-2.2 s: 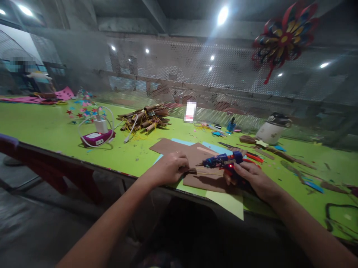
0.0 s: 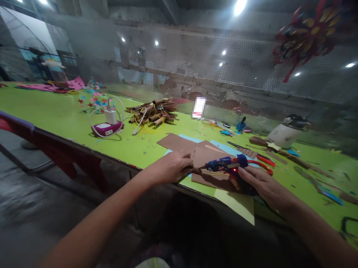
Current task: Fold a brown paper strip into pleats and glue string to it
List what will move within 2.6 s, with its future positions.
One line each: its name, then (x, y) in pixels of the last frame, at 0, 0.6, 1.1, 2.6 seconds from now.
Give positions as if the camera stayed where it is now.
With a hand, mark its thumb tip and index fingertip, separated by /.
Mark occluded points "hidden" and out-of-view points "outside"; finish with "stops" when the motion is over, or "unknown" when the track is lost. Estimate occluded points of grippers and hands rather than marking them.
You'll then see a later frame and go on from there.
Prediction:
right hand: (236, 170)/(238, 187) (238, 175)/(243, 189) (236, 175)/(240, 189) (234, 178)/(232, 184)

